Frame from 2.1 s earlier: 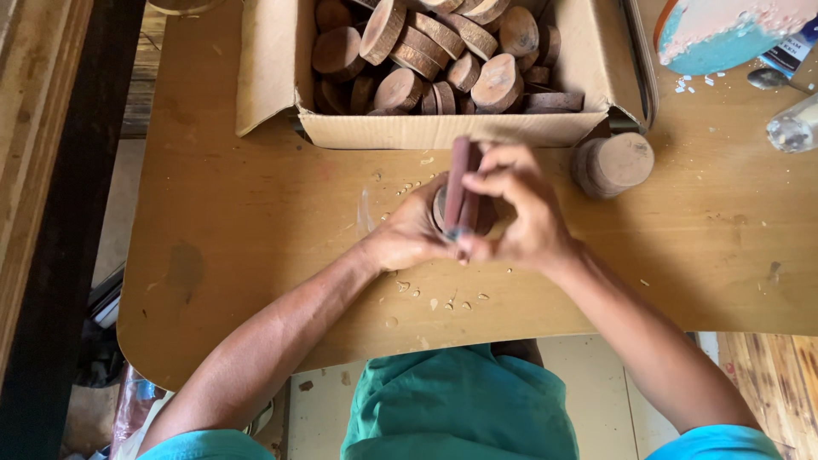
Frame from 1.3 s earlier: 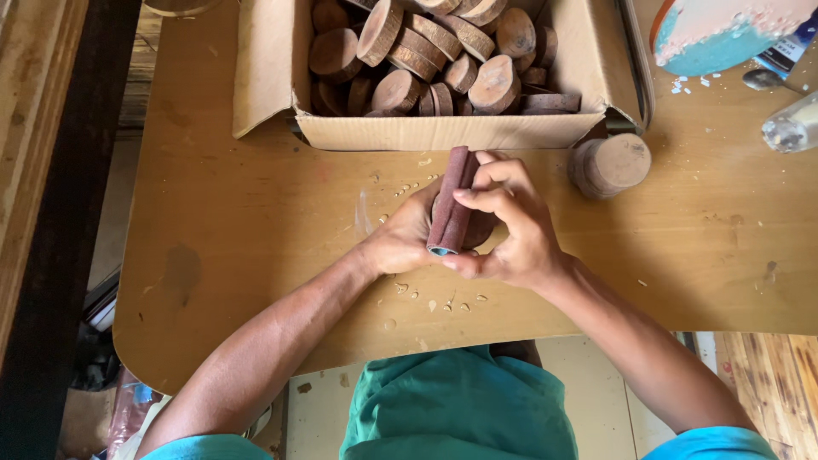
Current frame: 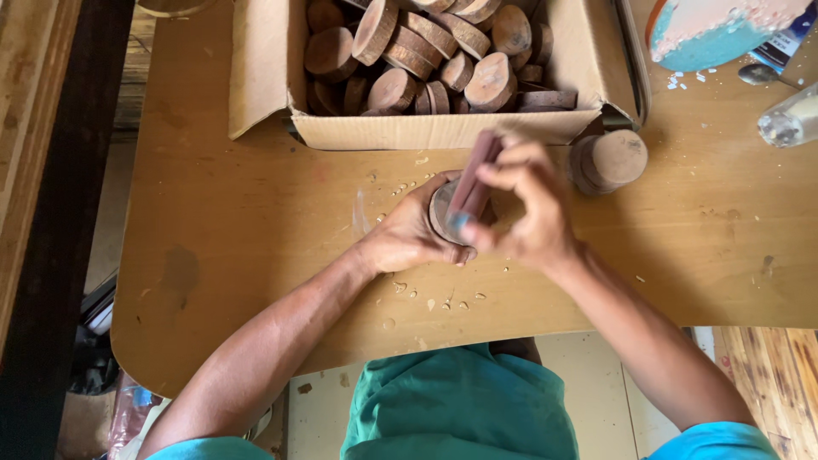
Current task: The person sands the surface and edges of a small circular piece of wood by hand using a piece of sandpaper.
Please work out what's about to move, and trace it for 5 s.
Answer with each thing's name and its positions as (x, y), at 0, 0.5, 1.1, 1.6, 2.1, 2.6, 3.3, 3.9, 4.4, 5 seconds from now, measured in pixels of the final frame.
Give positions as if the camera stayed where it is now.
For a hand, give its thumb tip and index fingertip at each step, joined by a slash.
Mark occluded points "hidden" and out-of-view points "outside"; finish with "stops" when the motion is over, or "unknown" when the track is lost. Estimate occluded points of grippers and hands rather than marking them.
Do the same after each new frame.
round wooden disc: (458, 212) (457, 211) (455, 209) (457, 209) (457, 211) (455, 208) (456, 209) (461, 213) (457, 210) (458, 183)
maroon sandpaper roll: (474, 180) (479, 207) (461, 217) (443, 216) (458, 214) (464, 207) (483, 182) (448, 195) (458, 191) (525, 146)
left hand: (468, 273)/(477, 197) (468, 270)/(480, 183) (470, 265)/(477, 182) (469, 262)/(475, 200) (484, 270)/(483, 195) (466, 258)/(471, 178) (472, 263)/(480, 183) (471, 259)/(481, 183) (464, 262)/(471, 180) (471, 224)/(462, 151)
right hand: (463, 229)/(483, 170) (477, 266)/(486, 202) (460, 284)/(467, 212) (436, 283)/(450, 210) (453, 281)/(466, 203) (464, 279)/(481, 201) (475, 237)/(501, 175) (434, 256)/(467, 190) (450, 247)/(476, 182) (518, 185)/(543, 135)

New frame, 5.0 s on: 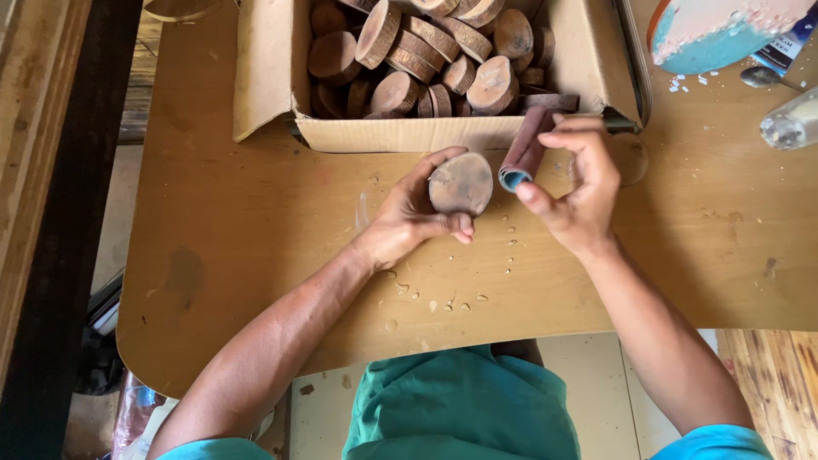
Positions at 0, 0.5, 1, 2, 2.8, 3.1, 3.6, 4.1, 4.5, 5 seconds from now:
round wooden disc: (460, 185) (460, 186) (461, 192) (466, 203) (466, 198) (467, 197) (466, 196) (462, 195) stops
maroon sandpaper roll: (527, 148) (520, 150) (486, 177) (502, 157) (483, 182) (489, 190) (478, 202) (475, 206) (470, 200) (485, 193)
left hand: (473, 226)/(464, 153) (480, 245)/(462, 144) (475, 246)/(463, 154) (468, 243)/(481, 171) (477, 236)/(482, 156) (472, 234)/(476, 155) (472, 240)/(474, 154) (467, 236)/(471, 156) (475, 239)/(466, 154) (468, 234)/(465, 151)
right hand: (519, 187)/(545, 137) (510, 192)/(541, 141) (460, 221)/(495, 172) (471, 190)/(509, 163) (461, 229)/(491, 187) (461, 240)/(493, 196) (452, 251)/(480, 206) (456, 260)/(475, 213) (449, 258)/(460, 199) (460, 247)/(486, 193)

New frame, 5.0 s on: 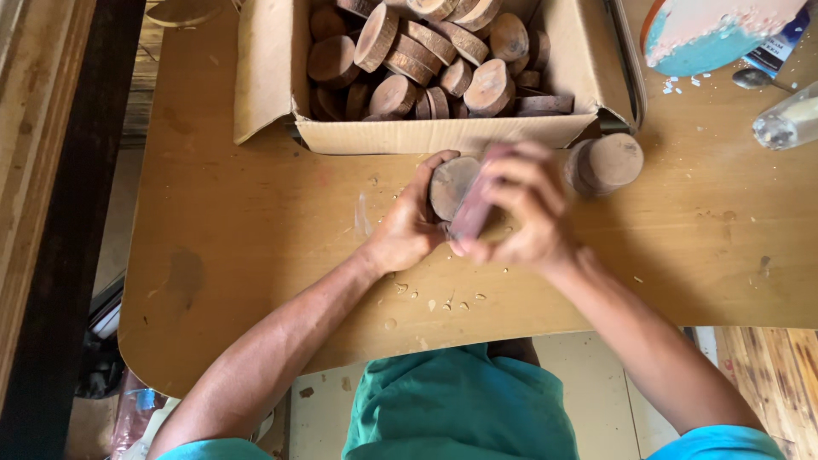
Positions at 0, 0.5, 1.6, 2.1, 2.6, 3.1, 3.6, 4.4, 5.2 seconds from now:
round wooden disc: (458, 189) (461, 191) (458, 192) (458, 190) (457, 190) (448, 181) (444, 181) (444, 177) (457, 189)
maroon sandpaper roll: (482, 193) (500, 170) (459, 224) (460, 218) (518, 157) (513, 184) (488, 196) (495, 191) (494, 159)
left hand: (466, 234)/(463, 152) (470, 231)/(460, 156) (453, 239)/(464, 157) (465, 241)/(463, 153) (471, 229)/(461, 153) (465, 218)/(445, 150) (465, 217)/(443, 148) (463, 214)/(440, 146) (466, 231)/(455, 158)
right hand: (458, 246)/(484, 193) (480, 215)/(500, 169) (440, 281)/(451, 234) (436, 274)/(454, 225) (546, 159)/(528, 135) (576, 134)/(490, 134) (505, 177)/(481, 139) (483, 243)/(485, 153) (474, 211)/(509, 131)

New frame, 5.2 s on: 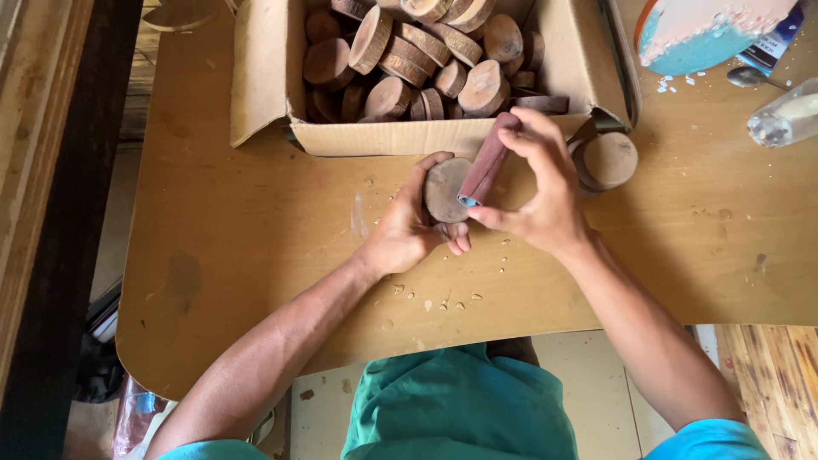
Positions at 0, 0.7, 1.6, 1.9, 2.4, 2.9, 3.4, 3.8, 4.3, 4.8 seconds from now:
round wooden disc: (452, 190) (453, 192) (452, 193) (452, 195) (452, 195) (462, 203) (463, 206) (457, 198) stops
maroon sandpaper roll: (488, 160) (480, 172) (487, 161) (456, 197) (460, 190) (474, 165) (478, 151) (460, 183) (487, 162) (492, 155)
left hand: (463, 232)/(451, 159) (467, 234)/(453, 162) (464, 236)/(451, 160) (463, 243)/(451, 155) (463, 239)/(453, 156) (471, 247)/(466, 171) (472, 246)/(468, 168) (460, 239)/(459, 159) (465, 237)/(454, 162) (467, 241)/(460, 165)
right hand: (469, 211)/(503, 132) (461, 225)/(491, 142) (464, 207)/(501, 136) (437, 252)/(468, 171) (439, 244)/(469, 162) (447, 210)/(488, 139) (450, 197)/(498, 125) (444, 236)/(477, 153) (468, 209)/(505, 140) (465, 200)/(512, 136)

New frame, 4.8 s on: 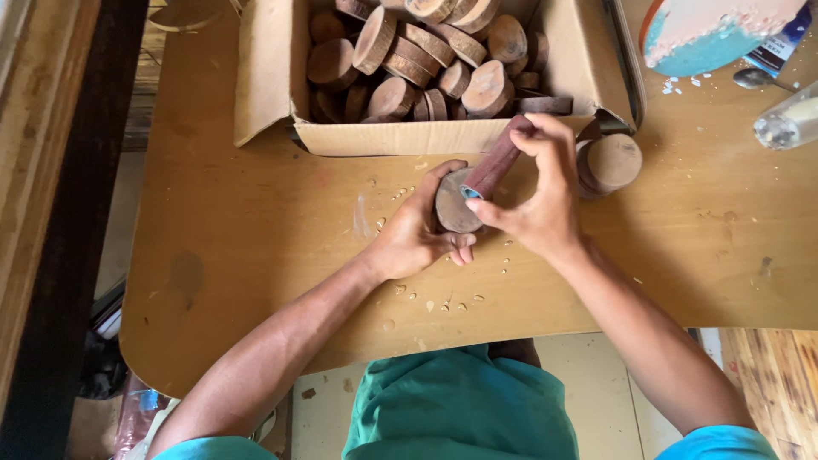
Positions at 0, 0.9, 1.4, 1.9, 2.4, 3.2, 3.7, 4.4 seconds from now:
maroon sandpaper roll: (497, 157) (498, 155) (504, 159) (478, 173) (490, 162) (474, 207) (482, 221) (482, 211)
right hand: (470, 202)/(517, 139) (467, 195)/(520, 135) (471, 194)/(522, 141) (441, 214)/(496, 154) (454, 201)/(501, 149) (483, 219)/(472, 181) (479, 241)/(485, 206) (480, 235)/(489, 202)

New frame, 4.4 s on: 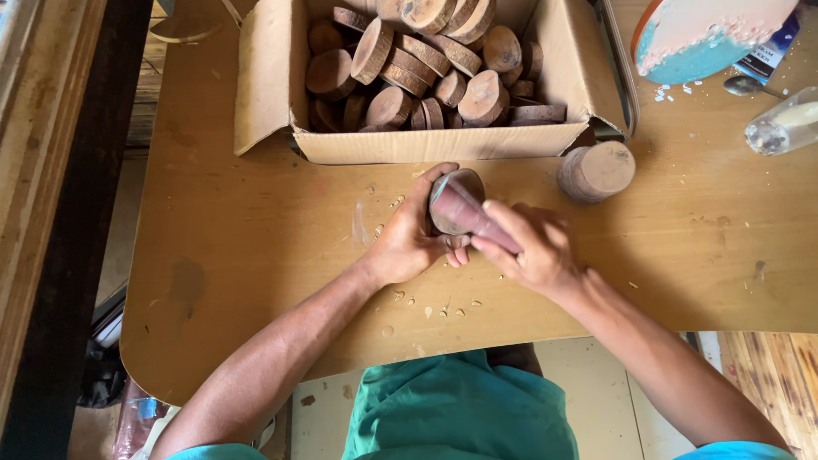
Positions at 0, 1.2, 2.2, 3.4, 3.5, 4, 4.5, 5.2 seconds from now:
maroon sandpaper roll: (479, 217) (480, 206) (463, 195) (472, 172) (467, 188) (470, 195) (478, 183) (474, 187)
right hand: (478, 241)/(486, 208) (495, 225)/(490, 195) (430, 221)/(460, 172) (452, 195)/(467, 159) (442, 210)/(458, 176) (445, 230)/(459, 183) (445, 209)/(469, 166) (447, 198)/(469, 172)

